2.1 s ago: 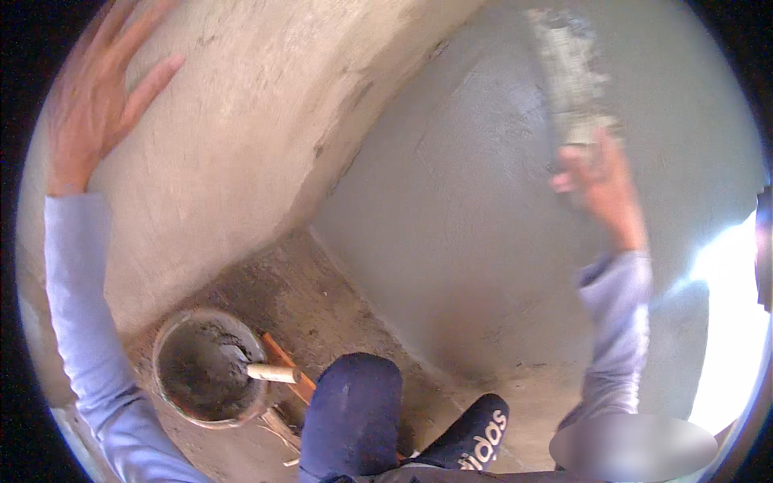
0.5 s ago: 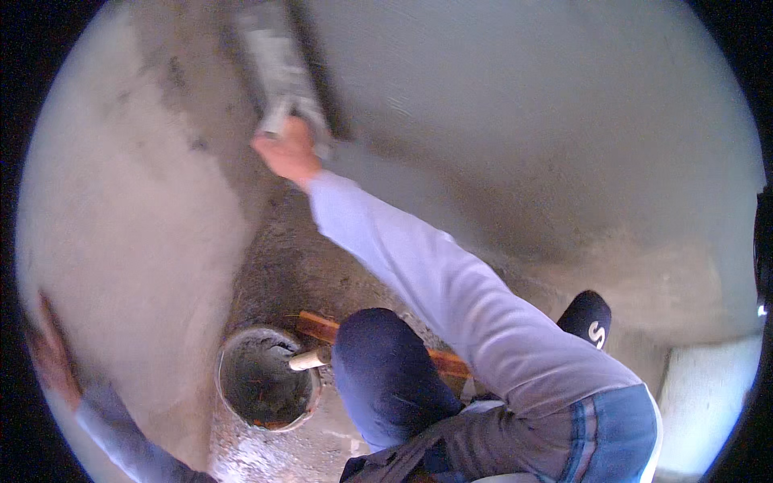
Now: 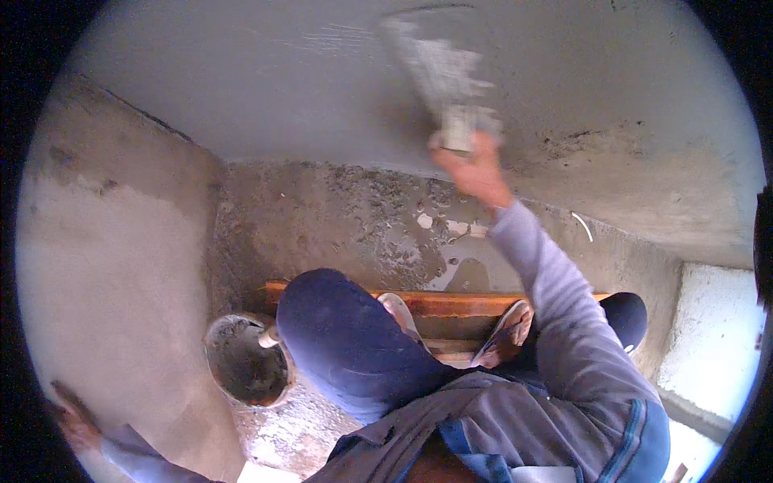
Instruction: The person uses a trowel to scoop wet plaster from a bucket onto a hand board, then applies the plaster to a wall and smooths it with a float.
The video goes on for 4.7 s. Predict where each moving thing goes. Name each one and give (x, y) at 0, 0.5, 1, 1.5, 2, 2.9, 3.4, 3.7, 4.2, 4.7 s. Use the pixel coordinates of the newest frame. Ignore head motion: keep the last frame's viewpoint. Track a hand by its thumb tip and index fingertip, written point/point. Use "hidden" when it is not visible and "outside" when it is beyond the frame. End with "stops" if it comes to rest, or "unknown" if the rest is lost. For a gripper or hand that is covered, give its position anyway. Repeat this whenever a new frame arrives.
rectangular plastering float: (444, 75) (523, 208) (553, 172) (524, 159) (547, 89) hidden hidden outside (527, 198) (490, 213)
right hand: (432, 153)/(430, 147) (541, 232)/(538, 222) (562, 213)/(564, 202) (534, 196)/(532, 177) (544, 192)/(544, 132) (548, 233)/(537, 229) (546, 249)/(531, 244) (546, 279)/(528, 270) (581, 279)/(581, 264) (517, 244)/(510, 226)

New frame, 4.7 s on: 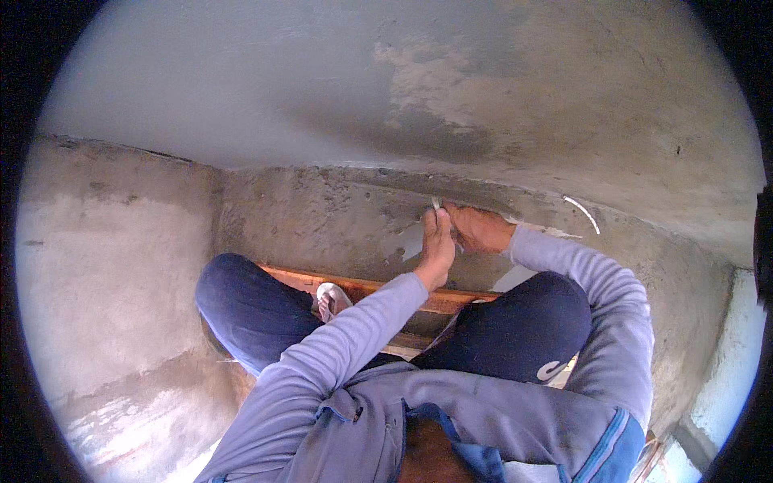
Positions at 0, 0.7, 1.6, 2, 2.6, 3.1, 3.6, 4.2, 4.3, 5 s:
rectangular plastering float: (423, 197) (481, 26) (213, 386) (240, 373) (238, 367) (242, 310) (221, 274) (218, 266) (215, 267) (208, 300)
wooden-handled trowel: (225, 305) (225, 305) (225, 305) (225, 305) (225, 305) (259, 242) (259, 227) (282, 225) (283, 231) (267, 230)
round plaster bucket: (222, 320) (222, 320) (222, 320) (222, 320) (192, 306) (179, 266) stops
left hand: (437, 214)/(432, 205) (458, 301)/(479, 295) (228, 395)/(219, 383) (253, 386)/(248, 375) (246, 381)/(243, 371) (252, 329)/(245, 311) (225, 284)/(222, 271) (224, 276)/(220, 260) (224, 277)/(219, 260) (203, 309)/(209, 295)
right hand: (456, 231)/(448, 211) (554, 113)/(534, 64) (233, 251)/(250, 256) (248, 269)/(267, 286) (226, 215)/(231, 259) (263, 227)/(284, 213) (274, 219)/(271, 209) (291, 224)/(302, 219) (289, 232)/(299, 226) (283, 227)/(284, 217)

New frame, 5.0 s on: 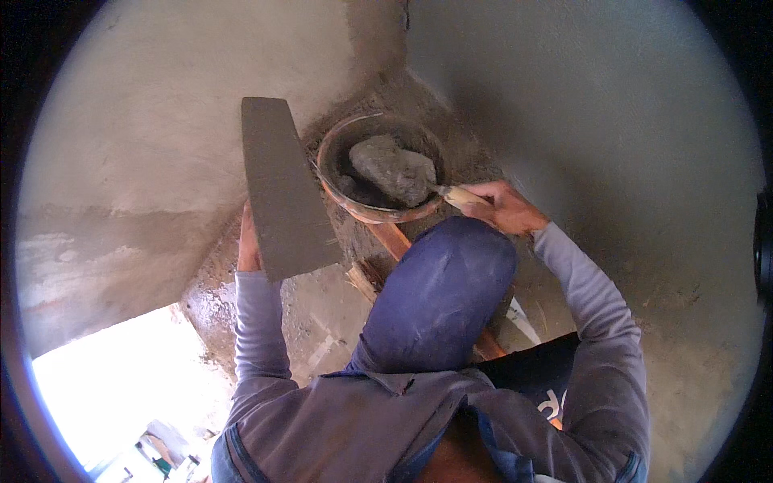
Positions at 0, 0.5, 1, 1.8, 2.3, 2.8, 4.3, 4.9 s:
rectangular plastering float: (285, 188) (369, 146) (353, 132) (629, 300) (567, 317) (545, 289) (634, 321) (733, 360)
wooden-handled trowel: (432, 188) (443, 135) (433, 119) (441, 173) (444, 203) stops
left hand: (274, 195)/(288, 182) (343, 148)/(373, 130) (343, 141)/(369, 123) (596, 283)/(605, 257) (565, 323)/(572, 321) (538, 298)/(544, 296) (515, 344)/(510, 326) (510, 334)/(504, 317)
right hand: (466, 210)/(457, 194) (486, 189)/(484, 140) (468, 187)/(463, 148) (623, 374)/(630, 337) (567, 361)/(576, 347) (549, 334)/(557, 319) (620, 335)/(627, 335) (711, 391)/(711, 401)

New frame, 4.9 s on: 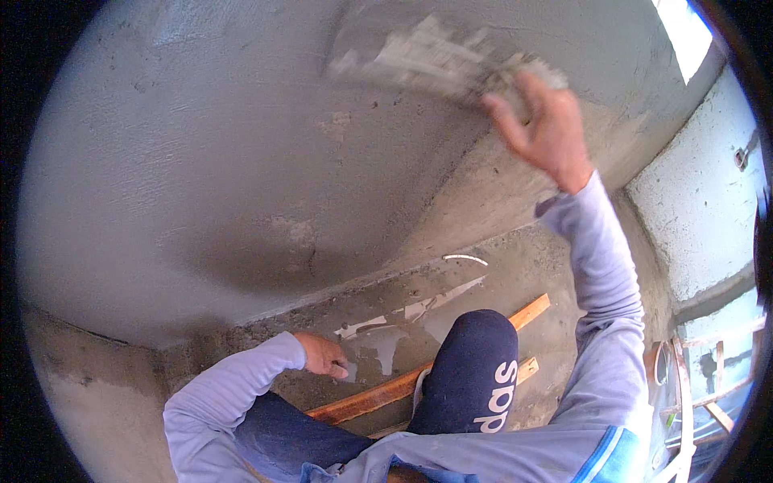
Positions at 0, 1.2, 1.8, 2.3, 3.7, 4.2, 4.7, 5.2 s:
rectangular plastering float: (444, 58) (361, 266) (352, 281) (366, 202) (331, 209) (579, 119) (506, 93) (559, 138)
left hand: (346, 379)/(342, 370) (342, 425)/(324, 413) (384, 456)/(369, 440) (373, 439)/(359, 418) (250, 385)/(249, 389) (224, 365)/(242, 391) (226, 354)/(240, 380) (216, 365)/(231, 388)
right hand: (490, 102)/(517, 97) (380, 291)/(381, 276) (374, 305)/(371, 292) (397, 244)/(394, 224) (335, 254)/(355, 243) (574, 138)/(579, 142) (513, 124)/(502, 126) (559, 159)/(552, 164)

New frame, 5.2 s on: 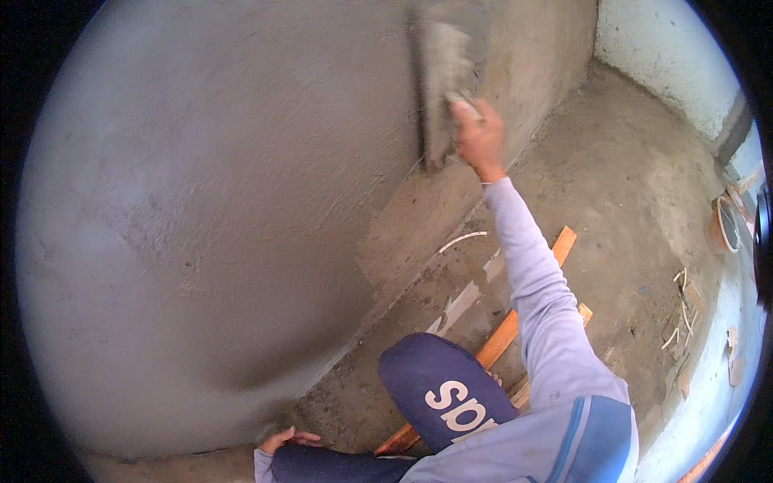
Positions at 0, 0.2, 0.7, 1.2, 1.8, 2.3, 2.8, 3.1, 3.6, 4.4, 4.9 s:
rectangular plastering float: (444, 87) (484, 110) (257, 193) (229, 194) (364, 248) (393, 279) (438, 247) (393, 277) (492, 149) (400, 218) (442, 213)
left hand: (294, 427)/(316, 438) (291, 434)/(316, 446) (297, 420)/(325, 431) (306, 450)/(323, 441) (292, 438)/(313, 428) (280, 477)/(305, 472) (280, 471)/(305, 468) (280, 457)/(303, 459) (283, 448)/(302, 452) (283, 450)/(302, 456) (281, 451)/(301, 459)
right hand: (457, 109)/(460, 116) (501, 109)/(489, 122) (299, 226)/(302, 200) (255, 232)/(265, 214) (403, 272)/(401, 248) (404, 288)/(408, 278) (455, 266)/(452, 253) (419, 278)/(414, 274) (487, 196)/(500, 177) (417, 242)/(406, 245) (453, 219)/(443, 226)

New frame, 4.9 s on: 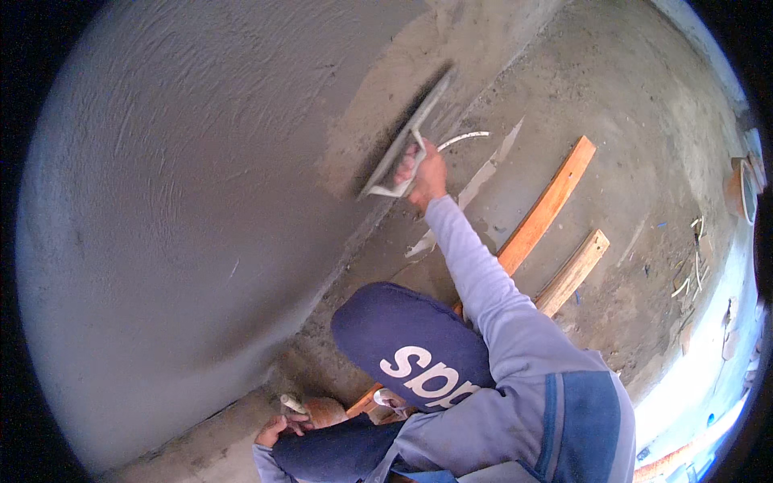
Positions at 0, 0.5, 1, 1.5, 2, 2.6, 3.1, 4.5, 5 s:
rectangular plastering float: (408, 135) (391, 97) (306, 248) (257, 228) (396, 197) (359, 153) (345, 206) (384, 196) (197, 130)
left hand: (283, 419)/(304, 420) (292, 395)/(312, 395) (301, 383)/(318, 383) (308, 400)/(321, 396) (301, 390)/(315, 386) (288, 412)/(301, 413) (288, 396)/(300, 397) (294, 377)/(305, 381) (292, 370)/(305, 373)
right hand: (422, 140)/(411, 150) (401, 139)/(402, 133) (340, 241)/(343, 238) (304, 222)/(311, 211) (416, 225)/(419, 207) (397, 168)/(400, 149) (377, 220)/(377, 213) (403, 207)/(391, 184) (247, 161)/(244, 124)

